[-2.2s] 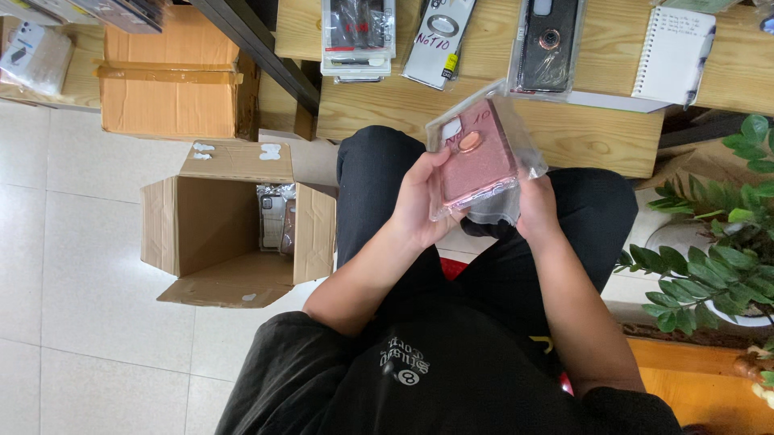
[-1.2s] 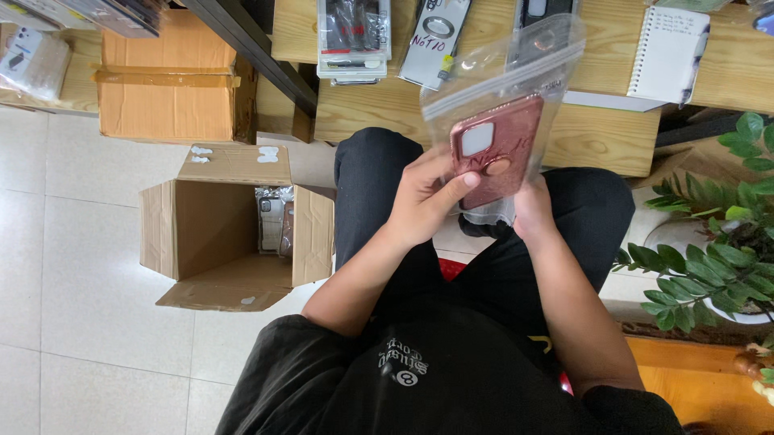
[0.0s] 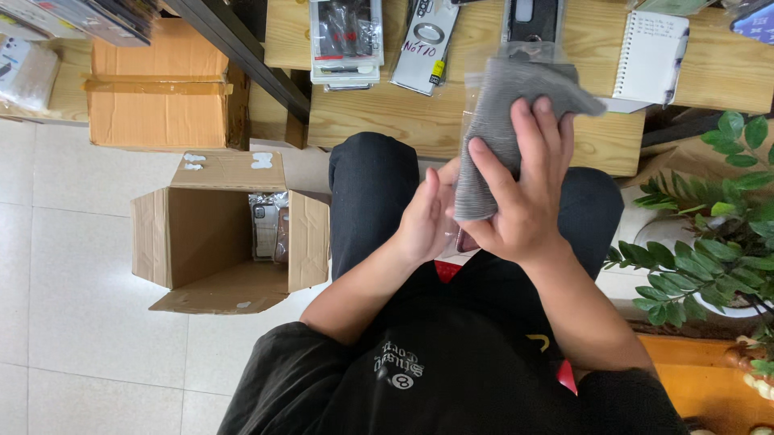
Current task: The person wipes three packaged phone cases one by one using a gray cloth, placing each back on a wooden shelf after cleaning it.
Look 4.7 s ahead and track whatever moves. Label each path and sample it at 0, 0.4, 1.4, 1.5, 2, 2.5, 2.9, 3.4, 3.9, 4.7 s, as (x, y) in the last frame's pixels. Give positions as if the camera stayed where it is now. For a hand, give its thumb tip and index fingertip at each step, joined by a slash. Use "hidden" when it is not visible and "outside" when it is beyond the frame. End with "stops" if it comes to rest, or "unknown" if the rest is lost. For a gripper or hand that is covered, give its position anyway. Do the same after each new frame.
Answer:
pink phone case in clear plastic bag: (467, 151) (458, 120) (470, 127) (456, 138) (449, 150) (416, 141) (459, 156) (423, 142) (420, 131) (424, 142)
gray cloth: (510, 127) (486, 142) (495, 145) (479, 149) (446, 207) (444, 227) (535, 161) (462, 198) (534, 164) (509, 178)
left hand: (433, 167)/(483, 150) (441, 171)/(479, 149) (461, 194)/(483, 171) (456, 187)/(477, 160) (421, 151)/(433, 109) (419, 165)/(413, 102) (438, 170)/(443, 126) (403, 151)/(412, 124) (439, 162)/(430, 134) (451, 169)/(450, 154)
right hand: (446, 208)/(471, 142) (438, 245)/(444, 165) (453, 192)/(470, 124) (445, 206)/(458, 140) (423, 253)/(428, 208) (460, 248)/(445, 217) (562, 194)/(574, 142) (469, 213)/(473, 178) (554, 180)/(564, 143) (524, 176)/(513, 189)

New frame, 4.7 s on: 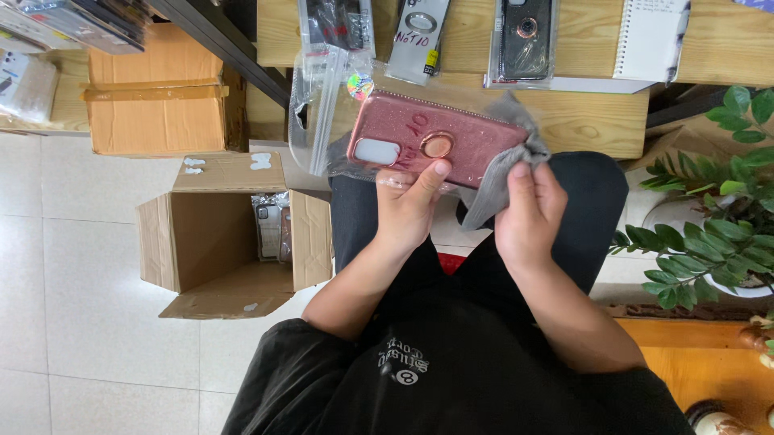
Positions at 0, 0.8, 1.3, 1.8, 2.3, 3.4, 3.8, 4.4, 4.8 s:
pink phone case in clear plastic bag: (417, 135) (410, 116) (443, 132) (471, 122) (492, 123) (494, 121) (516, 124) (498, 152) (513, 133)
gray cloth: (505, 167) (464, 194) (451, 203) (482, 159) (505, 158) (465, 166) (486, 164) (514, 147) (555, 118)
left hand: (445, 161)/(443, 146) (408, 133)/(426, 123) (407, 166)/(475, 140) (459, 180)/(473, 130) (494, 243)/(477, 136) (456, 182)/(466, 147) (461, 191)/(476, 163) (461, 192)/(485, 162) (455, 193)/(474, 156)
right hand: (520, 165)/(510, 178) (454, 247)/(444, 207) (441, 250)/(425, 210) (473, 195)/(470, 149) (516, 174)/(521, 129) (457, 222)/(448, 180) (489, 212)/(470, 166) (520, 188)/(507, 138) (562, 138)/(569, 92)

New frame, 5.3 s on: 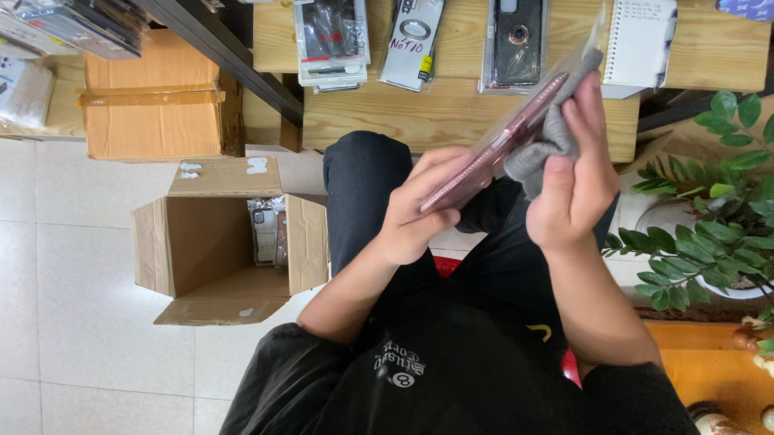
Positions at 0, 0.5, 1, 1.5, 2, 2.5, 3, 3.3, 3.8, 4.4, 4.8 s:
pink phone case in clear plastic bag: (508, 130) (442, 170) (458, 187) (446, 201) (449, 192) (443, 188) (455, 181) (479, 141) (467, 192) (436, 261) (454, 215)
gray cloth: (547, 145) (458, 187) (517, 167) (482, 159) (483, 168) (476, 166) (487, 175) (448, 173) (501, 157) (453, 169) (491, 154)
left hand: (460, 213)/(467, 158) (395, 190)/(451, 133) (461, 200)/(477, 140) (447, 194)/(460, 153) (468, 198)/(473, 148) (452, 191)/(453, 138) (456, 195)/(472, 136) (456, 201)/(476, 164) (459, 205)/(481, 158) (451, 209)/(465, 171) (440, 215)/(466, 150)
right hand: (564, 156)/(562, 103) (425, 258)/(410, 220) (540, 186)/(542, 134) (480, 198)/(475, 152) (492, 200)/(486, 157) (482, 206)/(471, 164) (502, 181)/(491, 148) (418, 232)/(402, 195) (524, 152)/(503, 122) (428, 233)/(405, 185) (506, 162)/(490, 114)

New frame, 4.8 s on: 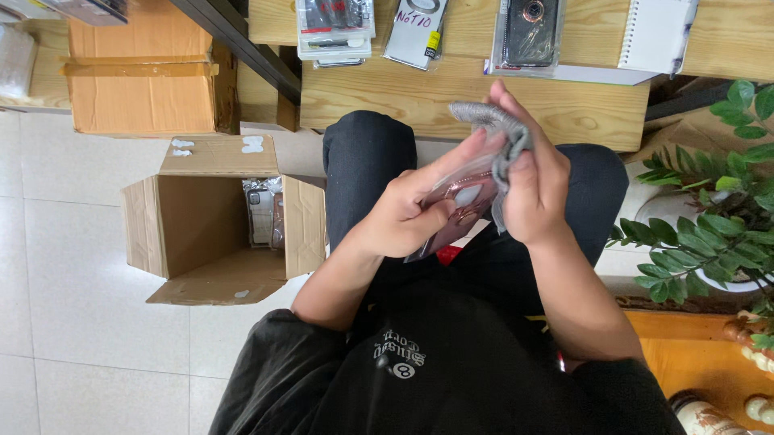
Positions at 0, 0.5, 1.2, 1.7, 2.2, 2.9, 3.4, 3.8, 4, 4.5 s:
pink phone case in clear plastic bag: (462, 205) (472, 202) (454, 206) (450, 191) (449, 174) (444, 176) (460, 174) (451, 160) (443, 145) (454, 140)
gray cloth: (505, 143) (521, 136) (482, 135) (526, 150) (513, 176) (500, 182) (521, 166) (505, 141) (528, 141) (500, 172)
left hand: (447, 205)/(479, 137) (463, 202)/(489, 130) (444, 198)/(467, 122) (427, 181)/(439, 90) (434, 152)/(395, 85) (463, 162)/(366, 83) (475, 160)/(425, 101) (448, 149)/(464, 117) (427, 140)/(430, 107) (478, 167)/(455, 96)
right hand: (522, 152)/(505, 99) (546, 131)/(521, 116) (498, 149)/(491, 105) (569, 138)/(535, 112) (490, 177)/(509, 147) (481, 181)/(496, 165) (502, 159)/(519, 143) (545, 139)/(525, 114) (590, 139)/(560, 104) (535, 160)/(513, 131)

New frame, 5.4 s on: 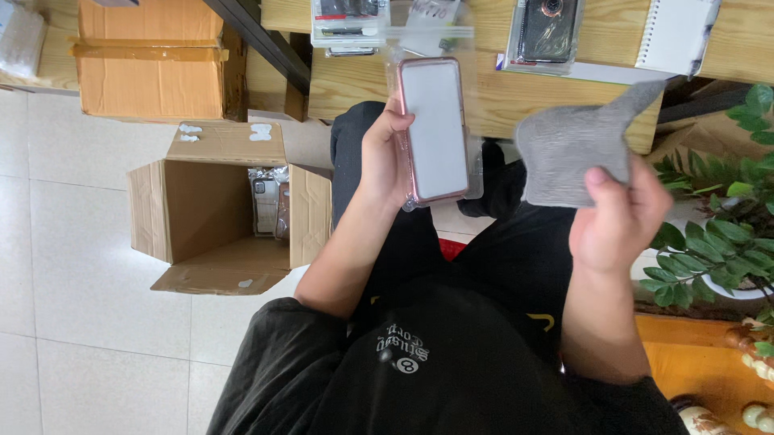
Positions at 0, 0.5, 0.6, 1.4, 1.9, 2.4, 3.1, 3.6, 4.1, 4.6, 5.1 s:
pink phone case in clear plastic bag: (433, 118) (468, 116) (476, 115) (510, 177) (460, 115) (452, 115) (456, 115) (455, 113) (473, 166) (465, 152) (457, 150)
gray cloth: (574, 151) (441, 185) (444, 185) (551, 107) (439, 196) (472, 181) (445, 191) (467, 205) (493, 145) (589, 122) (486, 178)
left hand: (411, 121)/(422, 91) (396, 109)/(453, 88) (384, 119)/(454, 81) (484, 228)/(508, 131) (425, 160)/(421, 68) (421, 147)/(415, 70) (414, 154)/(412, 60) (412, 165)/(415, 68) (468, 235)/(472, 133) (444, 184)/(457, 96) (439, 178)/(439, 99)
right hand: (590, 177)/(594, 159) (448, 268)/(424, 218) (424, 261)/(423, 197) (593, 96)/(582, 43) (431, 241)/(418, 190) (468, 211)/(449, 196) (440, 233)/(426, 198) (474, 229)/(474, 180) (493, 172)/(501, 105) (633, 157)/(642, 98) (491, 212)/(500, 169)

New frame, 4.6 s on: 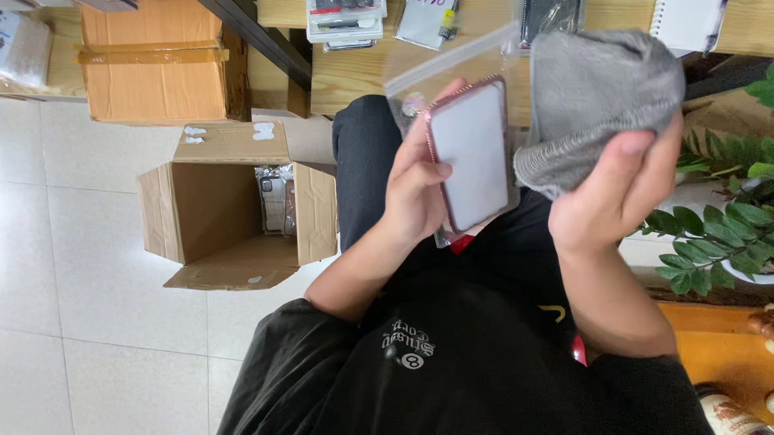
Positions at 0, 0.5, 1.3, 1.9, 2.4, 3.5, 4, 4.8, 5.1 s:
pink phone case in clear plastic bag: (467, 143) (458, 140) (482, 151) (475, 157) (472, 158) (492, 158) (473, 199) (461, 129) (452, 136)
gray cloth: (593, 106) (489, 168) (532, 136) (540, 132) (509, 161) (614, 134) (492, 147) (467, 148) (449, 176)
left hand: (445, 176)/(456, 84) (440, 171)/(438, 89) (483, 174)/(506, 116) (470, 158)/(494, 110) (485, 168)/(497, 111) (481, 169)/(513, 117) (479, 199)/(493, 202) (432, 139)/(475, 92) (395, 115)/(452, 73)
right hand: (640, 142)/(649, 78) (495, 203)/(503, 158) (546, 156)/(570, 96) (576, 115)/(551, 87) (539, 191)/(521, 127) (662, 149)/(654, 105) (514, 188)/(487, 140) (461, 203)/(447, 148) (427, 222)/(418, 185)

